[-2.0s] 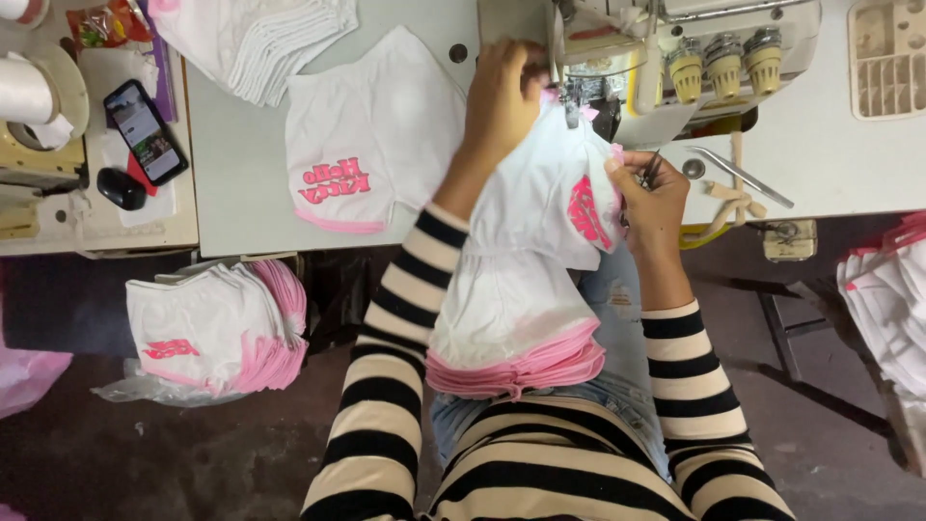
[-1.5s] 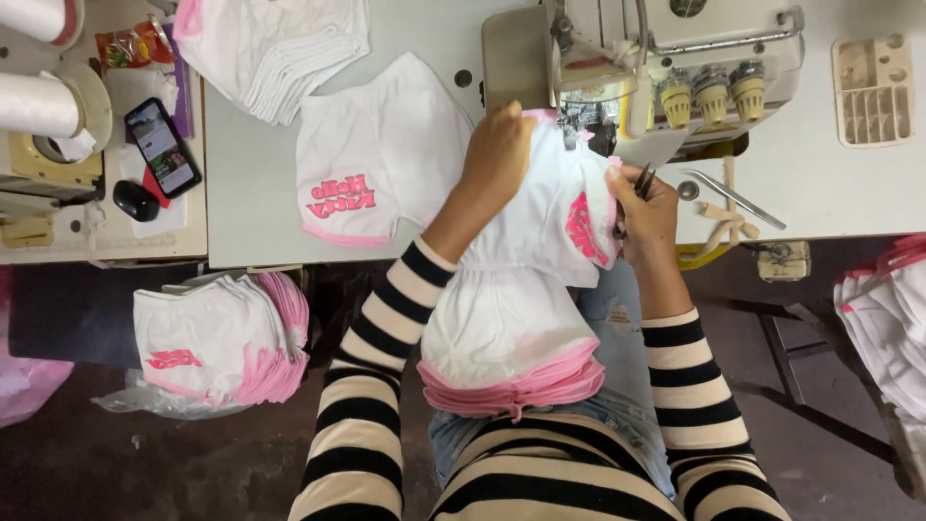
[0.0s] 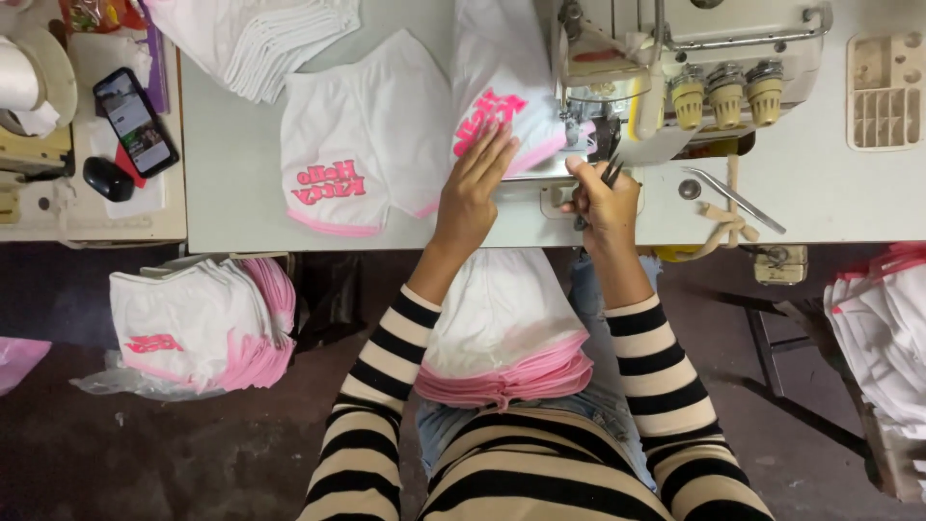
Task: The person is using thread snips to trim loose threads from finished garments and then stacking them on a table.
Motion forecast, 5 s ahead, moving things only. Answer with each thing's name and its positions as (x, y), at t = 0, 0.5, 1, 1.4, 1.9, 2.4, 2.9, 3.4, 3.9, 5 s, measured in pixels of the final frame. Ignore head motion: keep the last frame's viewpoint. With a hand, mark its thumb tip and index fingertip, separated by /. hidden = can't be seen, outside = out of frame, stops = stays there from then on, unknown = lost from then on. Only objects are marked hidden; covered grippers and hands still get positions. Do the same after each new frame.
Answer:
black thread snips: (606, 178) (623, 203) (586, 203) (622, 217) (557, 196) (558, 160) (551, 229) (445, 204) (561, 338) (537, 271)
white shorts with pink trim: (503, 94) (495, 91) (503, 173) (530, 173) (515, 151) (514, 204) (460, 306) (368, 150) hidden (381, 138)
white shorts with pink trim: (502, 313) (502, 313) (502, 313) (502, 313) (502, 313) (502, 313) (502, 313) (502, 313) (482, 307) (491, 311)
left hand: (485, 170)/(520, 140) (465, 82)/(462, 65) (529, 156)/(550, 122) (566, 156)/(560, 114) (511, 115)/(520, 63) (490, 156)/(483, 162) (430, 312)/(436, 276) (269, 230)/(273, 218) (462, 380)/(465, 374) (471, 277)/(469, 274)
right hand: (574, 160)/(584, 193) (598, 179)/(598, 217) (544, 196)/(551, 202) (597, 195)/(607, 201) (546, 184)/(551, 191) (555, 166)/(550, 148) (514, 254)/(513, 238) (435, 197)/(415, 189) (546, 360)/(531, 350) (521, 278)/(522, 271)

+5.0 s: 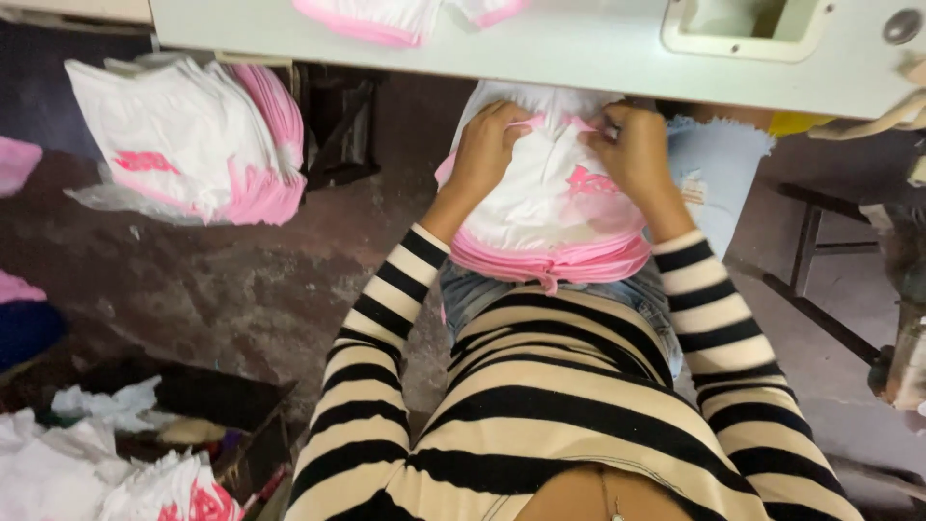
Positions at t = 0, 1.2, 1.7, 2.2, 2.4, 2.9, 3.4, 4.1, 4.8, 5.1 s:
black thread snips: (612, 132) (882, 171) (859, 75) (863, 49) (869, 37) (875, 27) (864, 14) (805, 26) (847, 45) (804, 34)
white shorts with pink trim: (543, 177) (693, 125) (682, 53) (701, 9) (686, 11) (685, 15) (680, 5) outside outside outside
left hand: (528, 129)/(527, 125) (732, 37)/(718, 29) outside outside outside outside outside (672, 1)/outside outside outside/(652, 1)
right hand: (589, 139)/(592, 129) (800, 113)/(823, 121) (786, 51)/(793, 61) (799, 16)/(807, 28) (802, 6)/(810, 20) outside/(807, 15) outside outside/(746, 16) outside/(800, 68) outside/(788, 49)

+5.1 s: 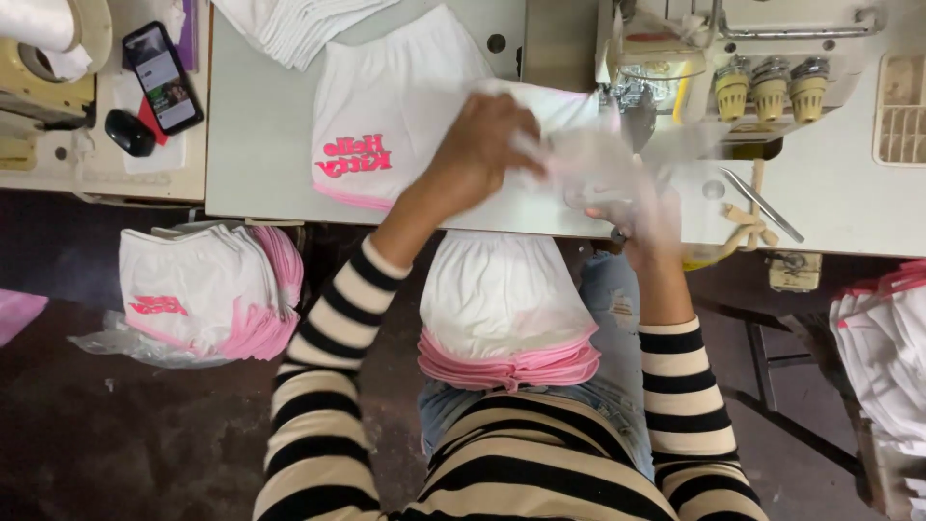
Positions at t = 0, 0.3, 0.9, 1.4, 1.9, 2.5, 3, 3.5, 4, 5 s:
black thread snips: (638, 194) (615, 190) (616, 194) (579, 237) (602, 165) (525, 198) (534, 254) (565, 335) (561, 290) (552, 268)
white shorts with pink trim: (579, 145) (528, 160) (552, 154) (529, 175) (537, 202) (383, 145) (414, 115) stops
left hand: (497, 155)/(543, 179) (551, 144)/(586, 114) (585, 117)/(589, 86) (544, 155)/(549, 101) (530, 173)/(531, 163) (186, 178)/(204, 172) (359, 243)/(345, 204) (482, 363)/(481, 357) (474, 301)/(481, 290) (490, 263)/(491, 258)
right hand: (635, 159)/(633, 202) (572, 175)/(580, 188) (600, 178)/(608, 173) (563, 236)/(567, 223) (581, 165)/(577, 154) (485, 170)/(462, 155) (507, 255)/(505, 253) (544, 352)/(529, 335) (544, 301)/(540, 296) (539, 272)/(539, 269)

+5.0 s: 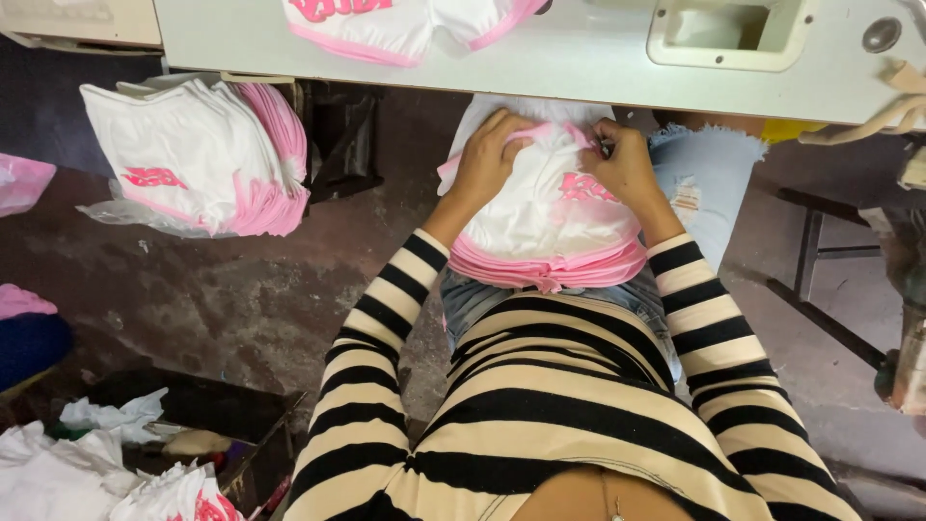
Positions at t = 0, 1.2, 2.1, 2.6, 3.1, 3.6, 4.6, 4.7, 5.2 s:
black thread snips: (605, 146) (838, 84) (842, 48) (852, 33) (825, 32) (838, 26) (800, 27) (800, 43) (778, 69)
white shorts with pink trim: (543, 181) (662, 54) (648, 25) (645, 28) (634, 33) (632, 26) outside outside (637, 34)
left hand: (530, 140)/(532, 135) outside outside outside outside (609, 72)/outside outside outside (548, 23)/(593, 60)
right hand: (588, 150)/(588, 146) (767, 68)/(800, 33) (778, 21)/(790, 18) outside/(787, 16) outside/(760, 13) (796, 4)/(785, 26) outside/(759, 41) outside/(768, 64) outside/(710, 31)

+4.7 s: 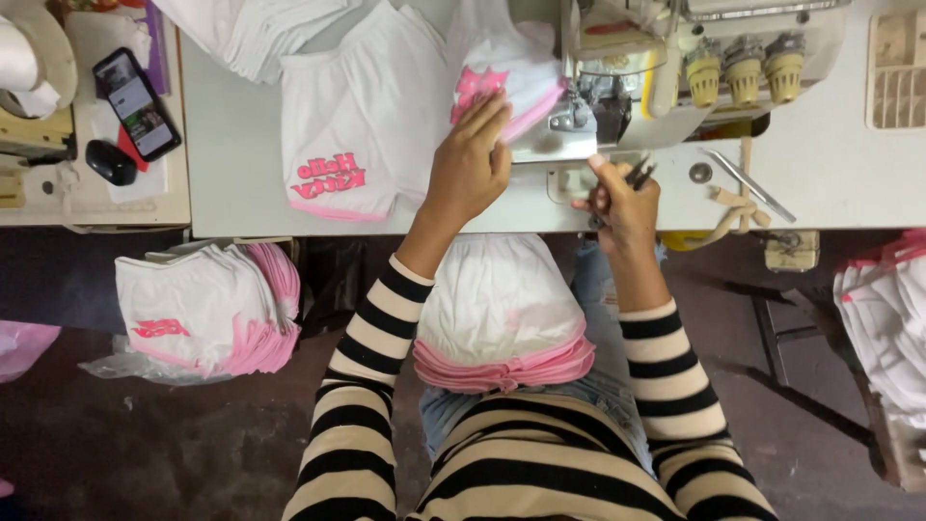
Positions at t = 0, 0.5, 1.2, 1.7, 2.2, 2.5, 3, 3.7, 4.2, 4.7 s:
black thread snips: (629, 179) (617, 196) (636, 194) (571, 176) (567, 144) (587, 205) (496, 203) (555, 337) (558, 278) (532, 257)
white shorts with pink trim: (503, 80) (542, 183) (541, 163) (520, 144) (524, 182) (516, 241) (371, 139) hidden hidden (377, 114)
left hand: (496, 142)/(510, 104) (469, 181)/(504, 201) (579, 141)/(568, 96) (517, 104)/(528, 45) (505, 128)/(495, 127) (512, 229)/(511, 220) (165, 208)/(171, 203) (474, 378)/(473, 367) (466, 309)/(466, 308) (474, 261)/(475, 256)
right hand: (591, 156)/(614, 193) (608, 155)/(571, 177) (604, 177)/(614, 189) (560, 173)/(566, 173) (561, 148)/(555, 132) (569, 220)/(564, 174) (441, 176)/(425, 174) (543, 360)/(524, 341) (539, 297)/(533, 284) (508, 272)/(513, 258)

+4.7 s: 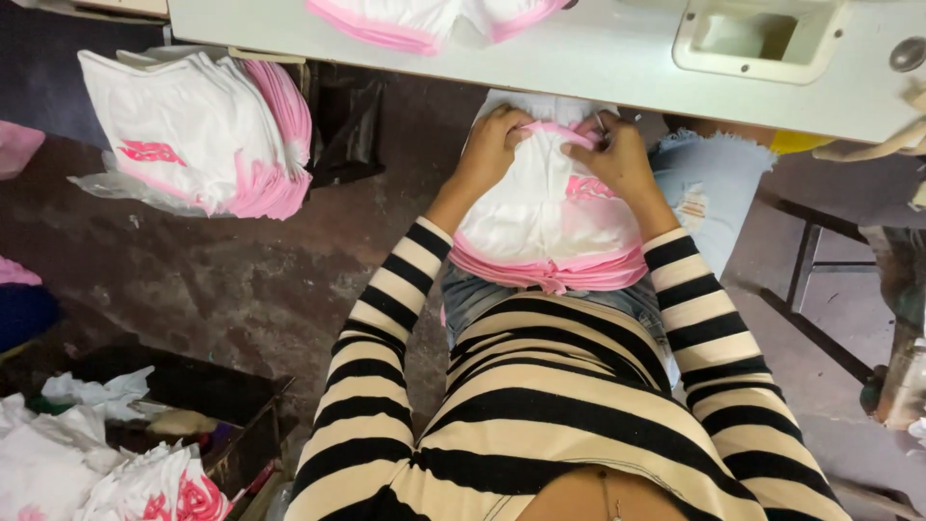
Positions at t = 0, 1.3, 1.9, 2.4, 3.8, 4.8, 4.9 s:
black thread snips: (602, 136) (867, 47) (866, 43) (850, 44) (812, 12) (778, 39) (780, 56)
white shorts with pink trim: (547, 181) (660, 37) (664, 24) (662, 29) outside outside outside
left hand: (531, 130)/(534, 123) outside outside outside outside outside outside
right hand: (568, 150)/(577, 133) (821, 10)/(827, 20) (815, 9)/(820, 13) (814, 7)/(801, 13) outside/(758, 16) (717, 16)/(721, 47) (736, 22)/(750, 47)

